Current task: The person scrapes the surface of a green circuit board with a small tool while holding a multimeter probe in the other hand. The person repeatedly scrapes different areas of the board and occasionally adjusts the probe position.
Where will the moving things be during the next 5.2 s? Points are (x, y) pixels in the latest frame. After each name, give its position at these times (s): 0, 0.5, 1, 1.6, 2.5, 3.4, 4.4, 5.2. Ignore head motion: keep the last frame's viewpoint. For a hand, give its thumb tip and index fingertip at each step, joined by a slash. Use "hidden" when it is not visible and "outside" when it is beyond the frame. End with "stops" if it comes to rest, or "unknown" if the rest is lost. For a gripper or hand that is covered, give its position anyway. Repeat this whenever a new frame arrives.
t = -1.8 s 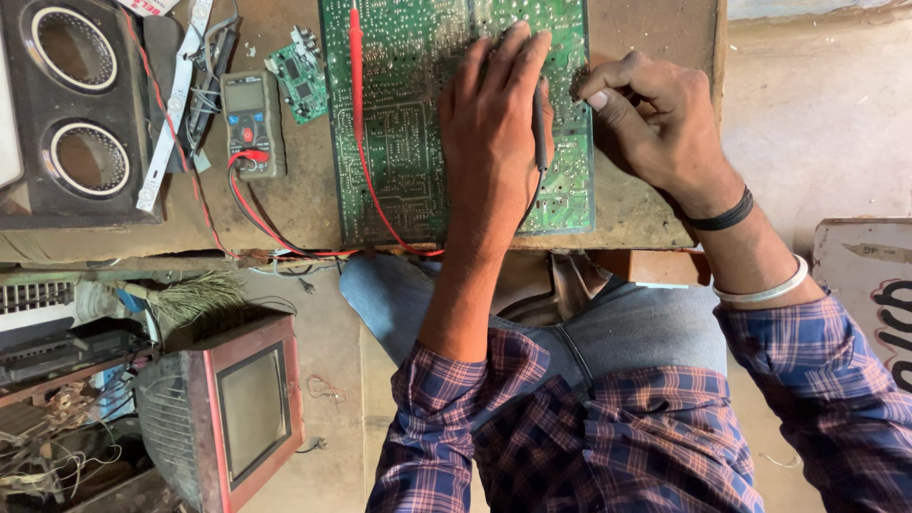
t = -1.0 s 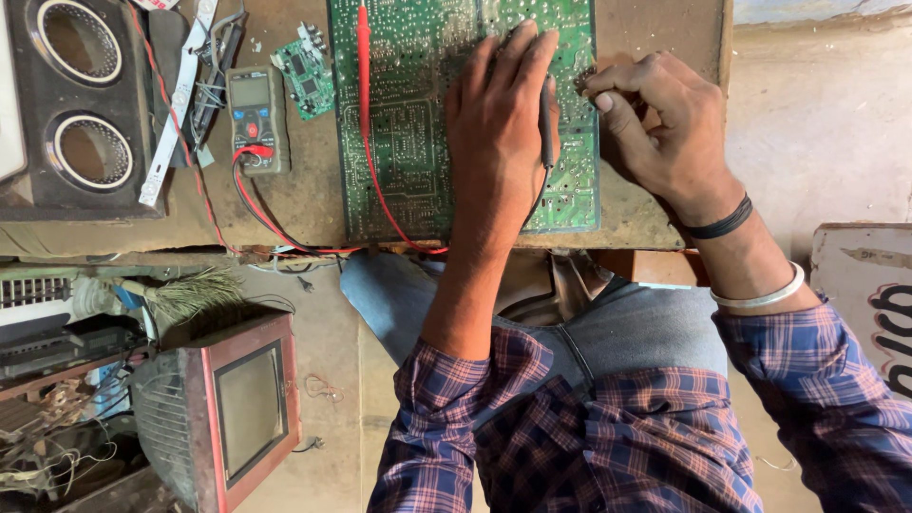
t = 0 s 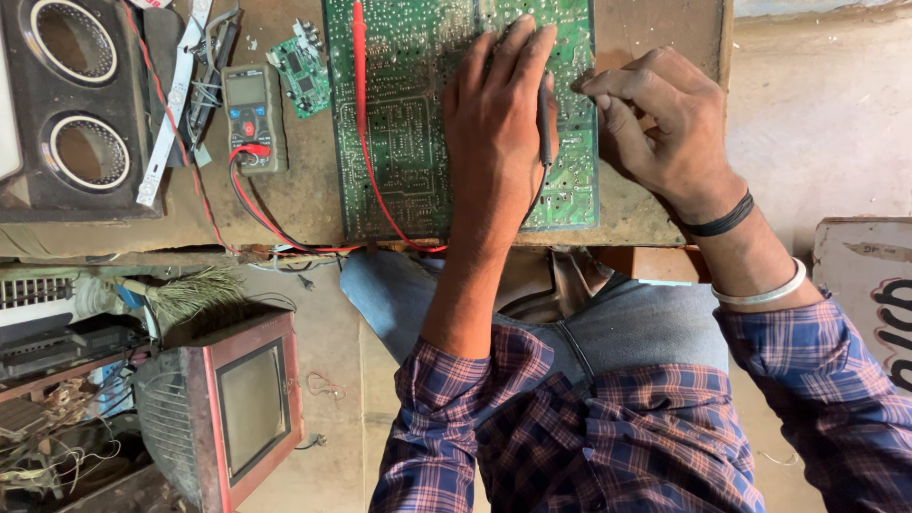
small amber scraping blade: (590, 87) (619, 92) (600, 83) (598, 72) (615, 84) (621, 84) (604, 81) (626, 70)
right hand: (610, 92)/(595, 88) (620, 89)/(618, 86) (620, 88)/(607, 87) (616, 86)/(605, 71) (616, 85)/(602, 74) (615, 85)/(610, 72) (614, 90)/(601, 77) (621, 73)/(628, 71)

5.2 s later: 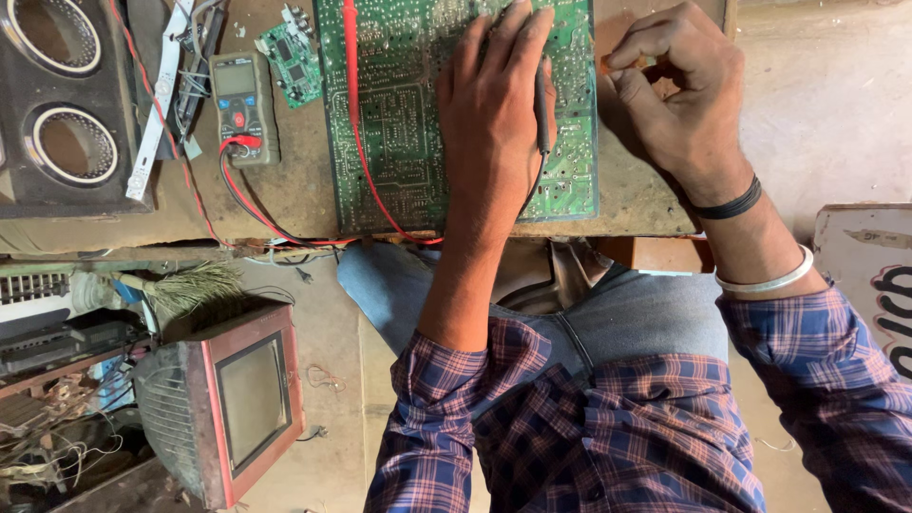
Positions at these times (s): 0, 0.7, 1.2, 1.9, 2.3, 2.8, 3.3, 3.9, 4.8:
small amber scraping blade: (621, 63) (607, 66) (592, 59) (592, 65) (592, 73) (588, 71) (629, 66) (624, 71) hidden
left hand: (546, 65)/(540, 6) (544, 63)/(537, 1) (544, 64)/(539, 1) (546, 63)/(540, 0) (543, 68)/(541, 6) (544, 65)/(539, 4) (545, 64)/(539, 7) (579, 72)/(546, 12) (567, 100)/(559, 23)
right hand: (617, 66)/(623, 63) (605, 73)/(614, 61) (609, 70)/(601, 60) (608, 75)/(605, 71) (610, 83)/(608, 79) (611, 81)/(603, 79) (610, 64)/(619, 60) (608, 84)/(612, 72) (620, 98)/(614, 77)

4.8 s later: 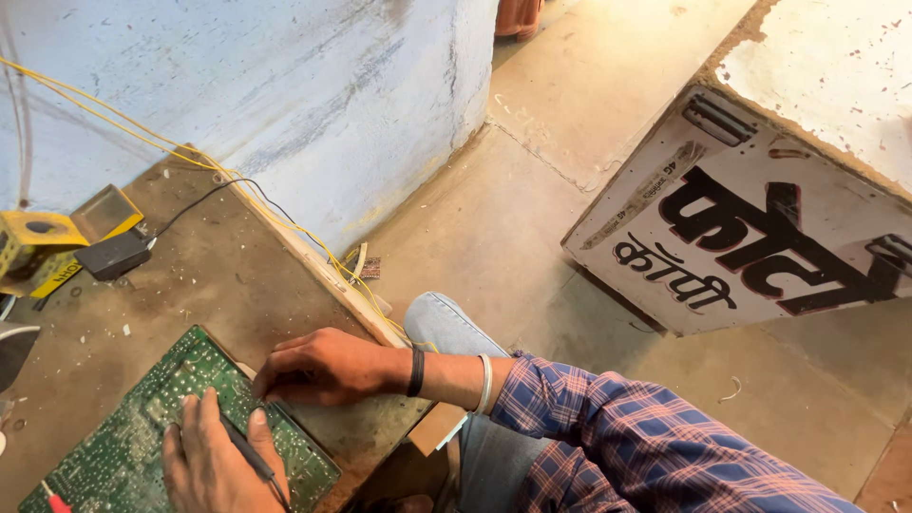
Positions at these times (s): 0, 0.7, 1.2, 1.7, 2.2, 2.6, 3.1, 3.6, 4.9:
small amber scraping blade: hidden hidden (248, 397) (255, 396) (278, 399) (288, 402) (269, 396) (260, 391) (252, 410)
left hand: (263, 417)/(208, 394) (240, 426)/(180, 414) (241, 426)/(174, 418) stops
right hand: (276, 403)/(259, 398) (263, 411)/(241, 401) (254, 399)/(245, 394) (258, 399)/(255, 389) (270, 408)/(273, 398) (275, 401)/(273, 390) (272, 399)/(275, 390) (267, 392)/(259, 388) (270, 395)/(252, 404)

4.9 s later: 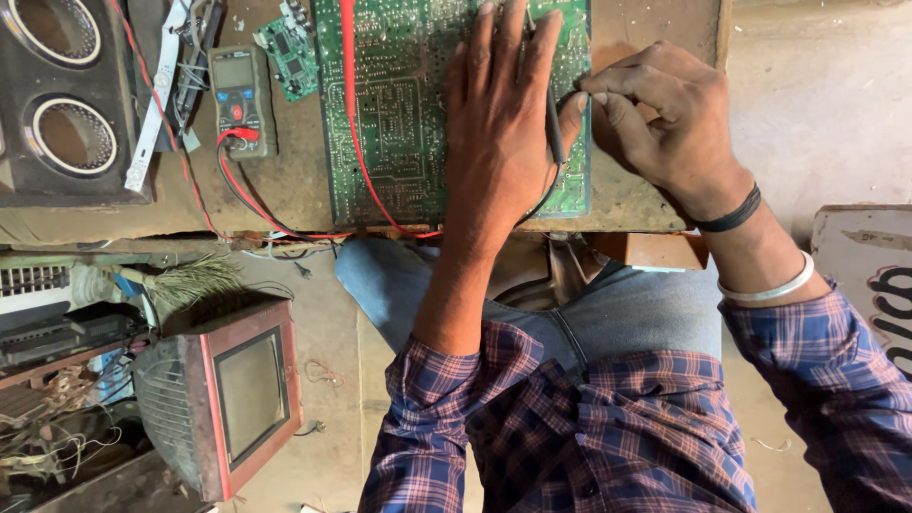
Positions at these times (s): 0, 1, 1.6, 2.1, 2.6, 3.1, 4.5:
small amber scraping blade: (587, 88) (590, 91) (591, 60) (586, 80) (584, 70) (580, 58) (585, 82)
black multimeter probe: (554, 124) (560, 115) (556, 109) (558, 108) (555, 108) stops
left hand: (580, 93)/(548, 9) (562, 86)/(543, 4) (575, 82)/outside (567, 80)/outside (570, 83)/outside (567, 82)/outside (558, 76)/outside
right hand: (613, 92)/(597, 83) (611, 99)/(604, 99) (612, 73)/(605, 69) (612, 88)/(600, 84) (610, 73)/(597, 71) (609, 69)/(596, 60) (613, 89)/(605, 91)

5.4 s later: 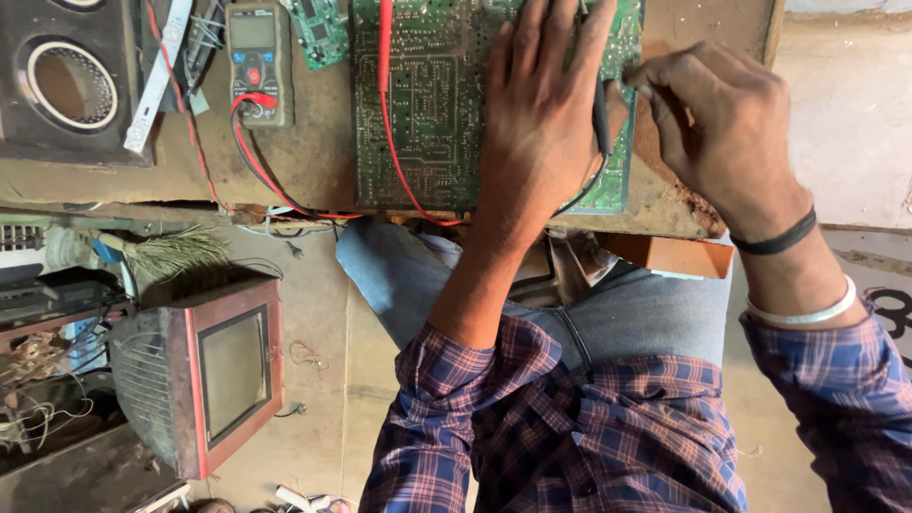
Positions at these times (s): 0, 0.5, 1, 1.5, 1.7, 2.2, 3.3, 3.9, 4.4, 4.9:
small amber scraping blade: (634, 77) (671, 89) (670, 84) (659, 81) (659, 82) (663, 84) (665, 96) (642, 98) (673, 91) (659, 111)
left hand: (617, 83)/outside (627, 80)/outside (634, 73)/outside (643, 77)/outside (635, 72)/outside (632, 72)/outside (625, 74)/outside stops
right hand: (648, 81)/(646, 86) (659, 88)/(674, 92) (659, 91)/(662, 72) (675, 75)/(659, 76) (678, 73)/(659, 78) (650, 79)/(654, 77) (642, 89)/(658, 91) (643, 98)/(650, 97) (648, 113)/(667, 76) (639, 123)/(682, 37)

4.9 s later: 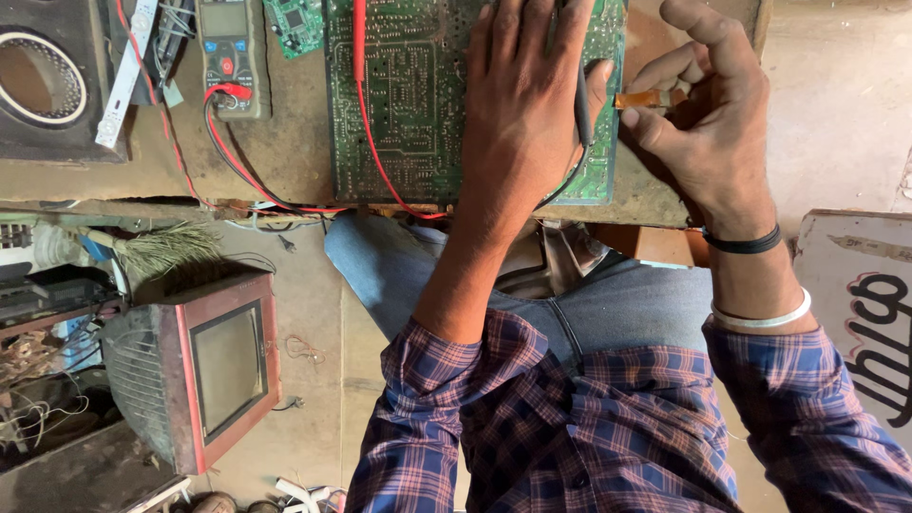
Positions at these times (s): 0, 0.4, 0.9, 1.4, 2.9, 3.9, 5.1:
small amber scraping blade: (646, 100) (642, 100) (644, 96) (641, 93) (640, 95) (659, 67) outside
black multimeter probe: (583, 103) (584, 106) (585, 108) (580, 109) (578, 110) (576, 111) (579, 124)
left hand: (610, 59)/outside (609, 62)/outside (608, 66)/outside (607, 65)/outside (603, 66)/outside (602, 67)/outside (621, 95)/(588, 7)
right hand: (626, 112)/(667, 23) (614, 112)/(663, 18) (620, 117)/(658, 18) (627, 109)/(649, 24) (625, 112)/(644, 47) (647, 79)/(678, 33) outside

